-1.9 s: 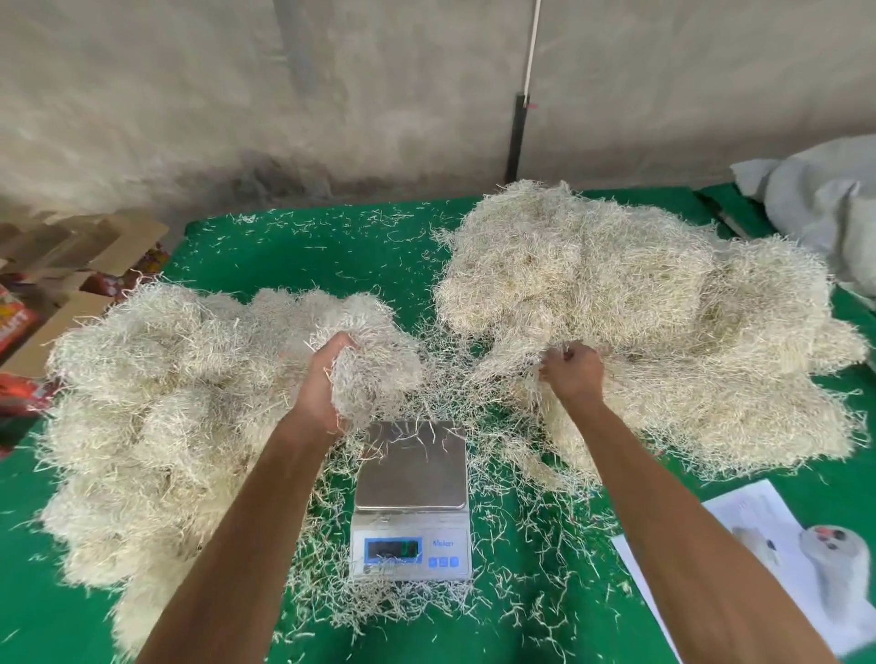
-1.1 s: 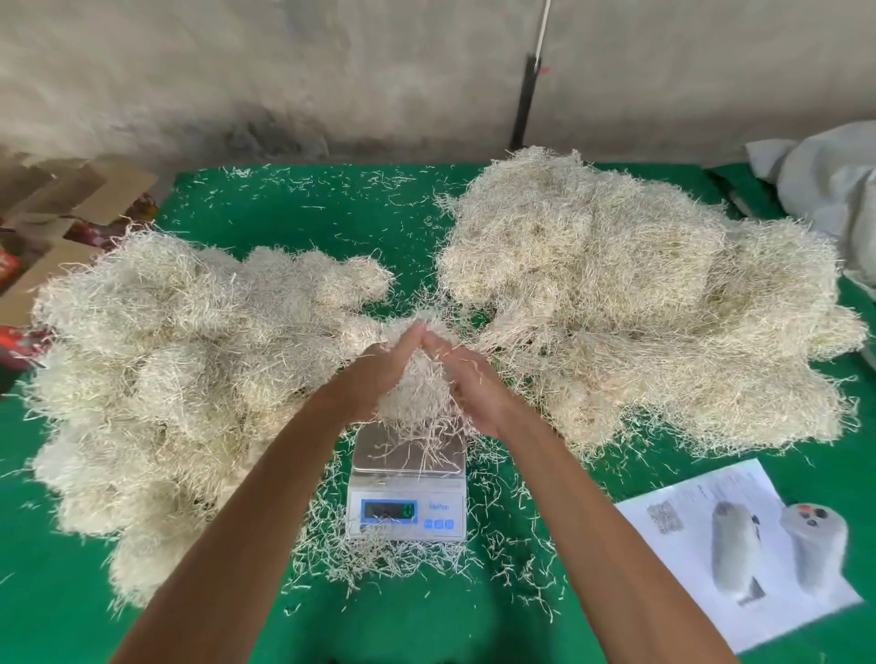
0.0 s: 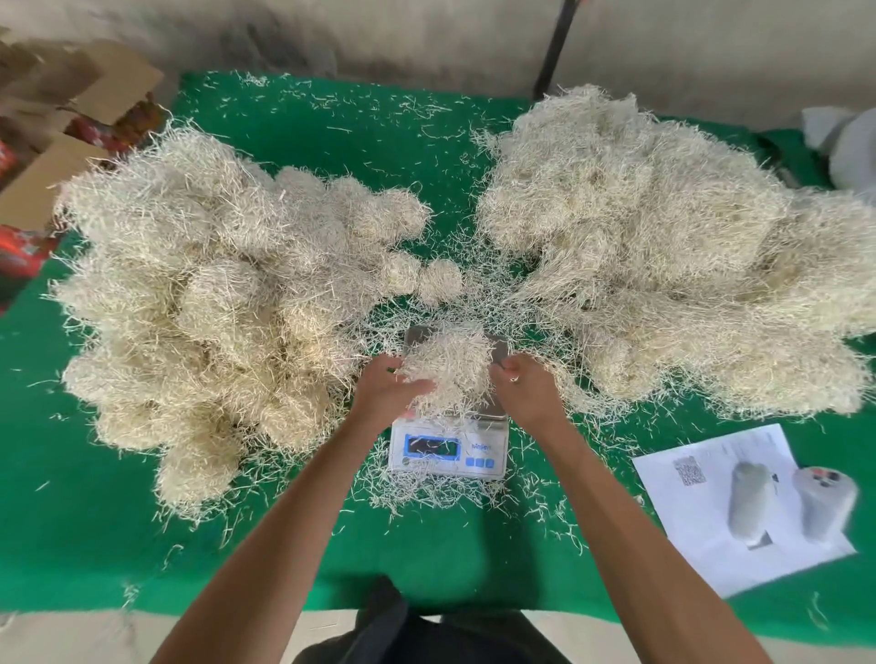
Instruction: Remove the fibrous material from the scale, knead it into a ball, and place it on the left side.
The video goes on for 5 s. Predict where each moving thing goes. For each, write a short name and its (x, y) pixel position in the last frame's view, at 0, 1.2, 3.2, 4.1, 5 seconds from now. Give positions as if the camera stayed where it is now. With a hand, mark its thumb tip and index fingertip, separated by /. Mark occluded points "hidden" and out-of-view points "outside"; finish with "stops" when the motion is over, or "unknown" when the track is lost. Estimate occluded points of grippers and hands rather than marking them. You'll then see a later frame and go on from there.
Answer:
pale shredded fiber clump: (449, 370) (350, 319) (353, 186) (372, 244) (372, 244)
pale shredded fiber clump: hidden hidden hidden (599, 361) (534, 249)
left hand: (437, 385)/(404, 363) (354, 315)/(394, 327) (315, 286)/(339, 285) (589, 346)/(575, 339) (499, 225)/(524, 242)
right hand: (496, 365)/(502, 364) (351, 313)/(350, 325) (324, 161)/(338, 132) (586, 368)/(601, 340) (587, 307)/(598, 306)

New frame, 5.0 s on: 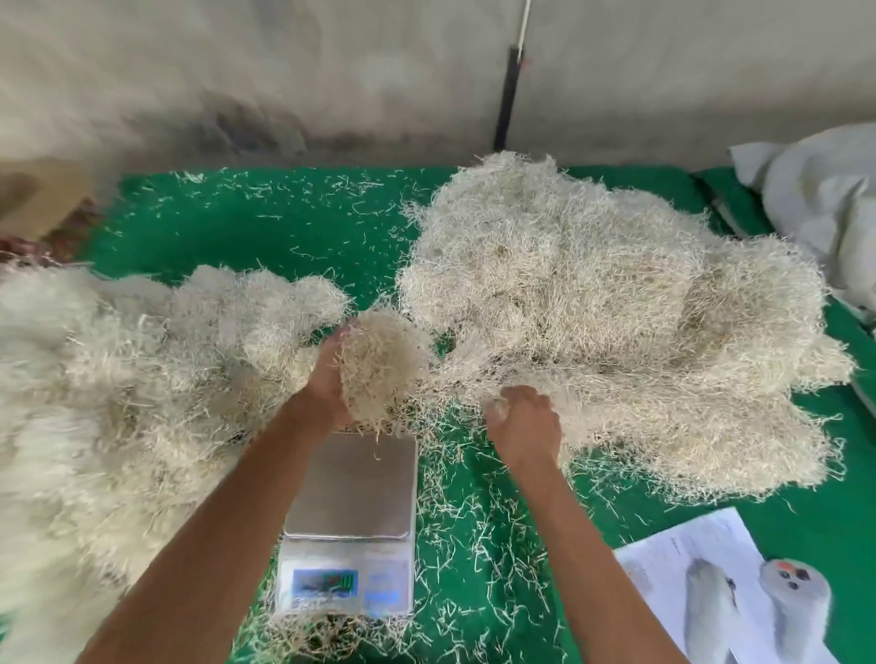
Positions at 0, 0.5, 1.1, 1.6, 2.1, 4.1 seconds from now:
pale shredded fiber clump: (379, 367) (313, 446) (297, 501) (297, 501) (297, 501) (238, 384)
left hand: (360, 333)/(388, 349) (311, 420)/(307, 385) (269, 476)/(279, 487) (246, 492)/(260, 516) (229, 504)/(240, 541) (224, 379)/(277, 376)
right hand: (491, 398)/(508, 392) (294, 457)/(359, 404) (386, 485)/(422, 469) (388, 483)/(423, 462) (341, 465)/(392, 430) (183, 408)/(232, 360)

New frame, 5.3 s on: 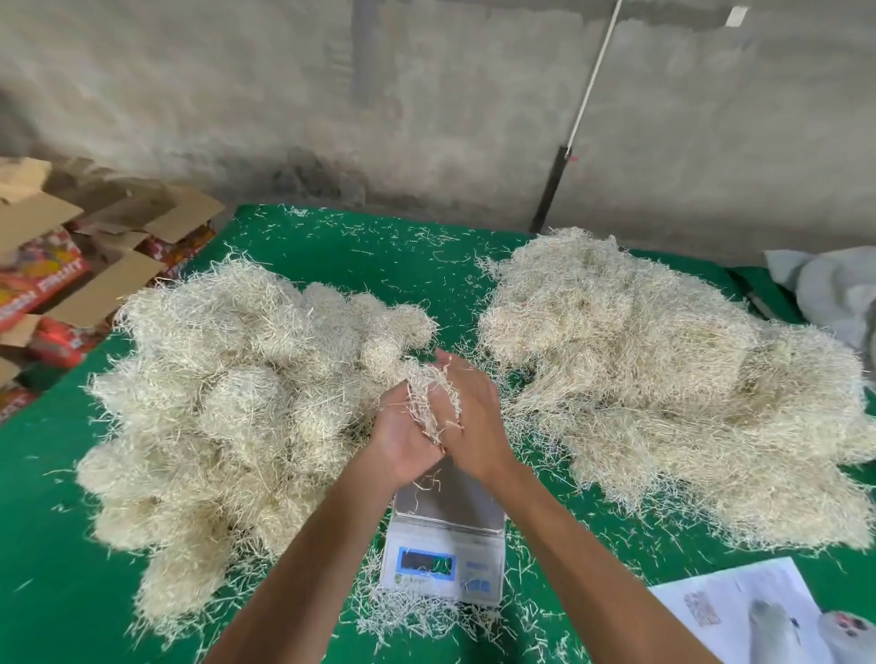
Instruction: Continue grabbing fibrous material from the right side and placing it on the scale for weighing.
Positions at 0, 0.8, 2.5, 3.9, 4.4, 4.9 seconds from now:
pale shredded fiber clump: (430, 394) (343, 271) (410, 309) hidden hidden hidden
pale shredded fiber clump: hidden hidden (526, 381) hidden (397, 464) (433, 465)
left hand: (418, 379)/(447, 389) (306, 339)/(326, 344) (511, 375)/(513, 375) unknown
right hand: (432, 383)/(437, 352) (372, 286)/(383, 272) (561, 373)/(552, 377) unknown

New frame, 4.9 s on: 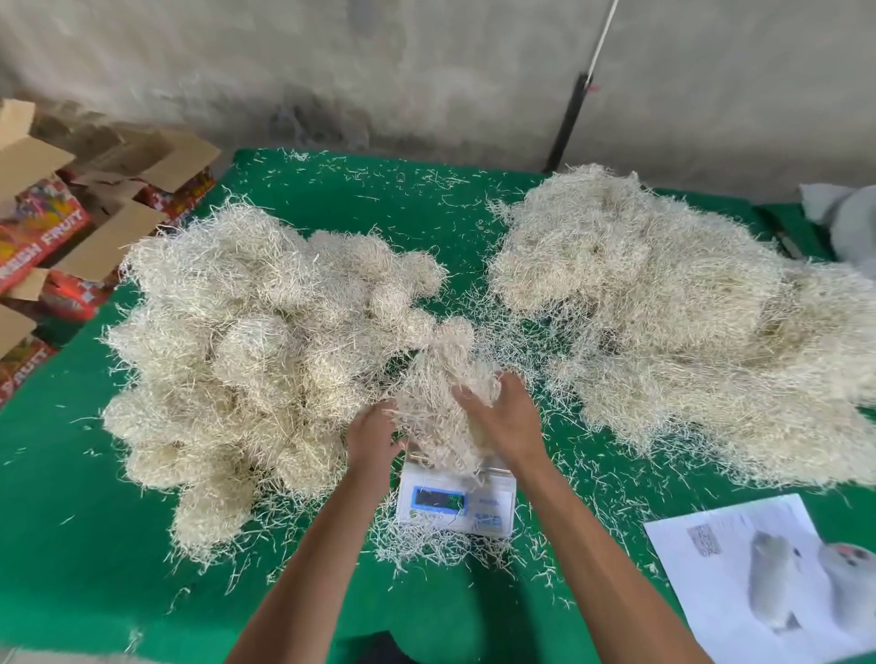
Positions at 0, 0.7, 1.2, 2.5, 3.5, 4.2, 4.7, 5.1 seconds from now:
pale shredded fiber clump: (445, 408) (444, 423) (457, 414) (457, 414) (465, 426) (465, 416) (453, 411) (446, 415)
small tuft of pale fibers: hidden hidden hidden hidden hidden (575, 447) (565, 434) (587, 403)
left hand: (396, 417)/(397, 408) (421, 444)/(405, 435) (420, 426)/(406, 432) (463, 513)/(464, 509) (469, 444)/(499, 391) (478, 420)/(460, 391) (542, 457)/(544, 381) (525, 423)/(519, 416)
right hand: (457, 385)/(501, 370) (513, 431)/(522, 427) (514, 436)/(517, 431) (520, 488)/(499, 492) (486, 488)/(484, 491) (596, 452)/(594, 460) (598, 421)/(605, 430) (613, 381)/(604, 405)

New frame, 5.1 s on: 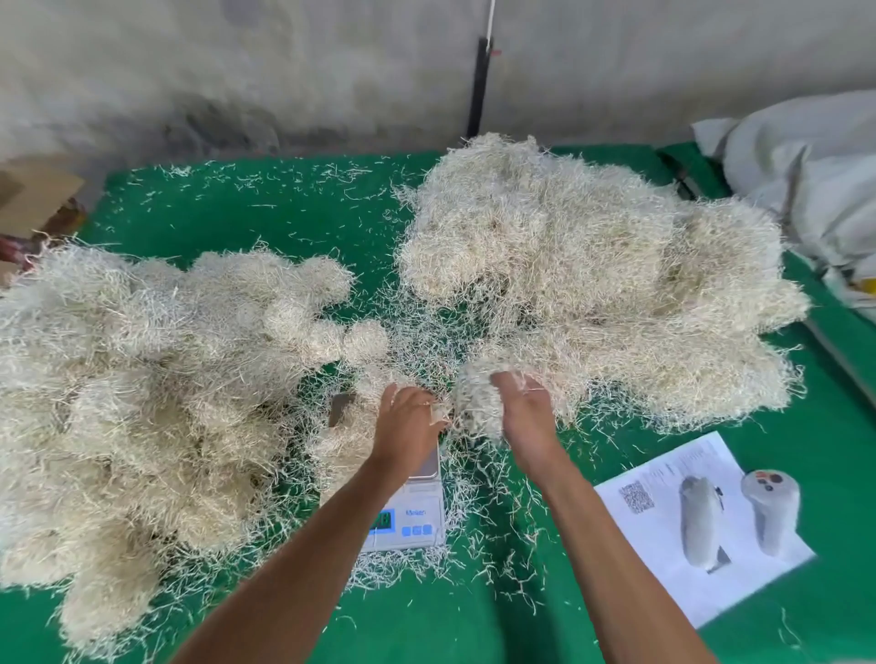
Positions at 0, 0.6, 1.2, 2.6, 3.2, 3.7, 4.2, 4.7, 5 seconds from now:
pale shredded fiber clump: (359, 431) (365, 434) (382, 431) (369, 430) (381, 440) (380, 424) (386, 428) (384, 424) (377, 424)
small tuft of pale fibers: (482, 397) (525, 350) (496, 372) hidden hidden hidden hidden hidden hidden
left hand: (441, 423)/(436, 415) (404, 395)/(405, 410) (402, 364)/(392, 352) (336, 446)/(320, 433) (413, 434)/(396, 363) (378, 420)/(384, 366) (402, 415)/(398, 377) (382, 413)/(384, 379) (369, 406)/(376, 371)
right hand: (503, 370)/(499, 396) (536, 328)/(503, 335) (525, 352)/(513, 349) (421, 433)/(422, 429) (387, 398)/(411, 390) (417, 407)/(422, 408) (409, 376)/(418, 370) (407, 392)/(419, 419) (410, 389)/(414, 410)

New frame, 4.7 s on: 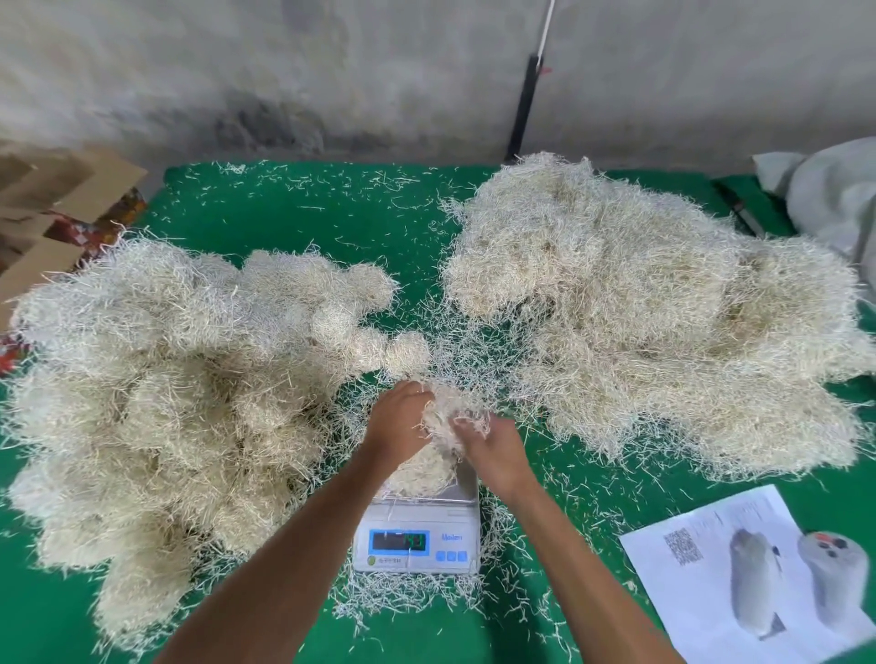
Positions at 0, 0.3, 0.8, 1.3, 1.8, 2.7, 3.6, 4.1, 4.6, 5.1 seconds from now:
pale shredded fiber clump: (430, 444) (422, 442) (425, 449) (431, 448) (425, 460) (407, 436) (374, 424) (375, 431) (399, 440) (409, 448)
small tuft of pale fibers: hidden hidden hidden hidden hidden (513, 357) (572, 372) (511, 444) (578, 379) hidden
left hand: (425, 430)/(429, 396) (412, 422)/(421, 386) (407, 421)/(418, 383) (411, 418)/(421, 378) (407, 443)/(414, 401) (400, 405)/(392, 368) (373, 404)/(361, 371) (357, 410)/(335, 381) (388, 415)/(364, 402) (412, 441)/(370, 402)
right hand: (459, 414)/(468, 443) (463, 411)/(465, 434) (466, 405)/(468, 433) (477, 395)/(480, 420) (489, 364)/(472, 382) (494, 342)/(484, 355) (580, 346)/(569, 362) (525, 455)/(531, 459) (556, 376)/(585, 364) (508, 415)/(516, 405)

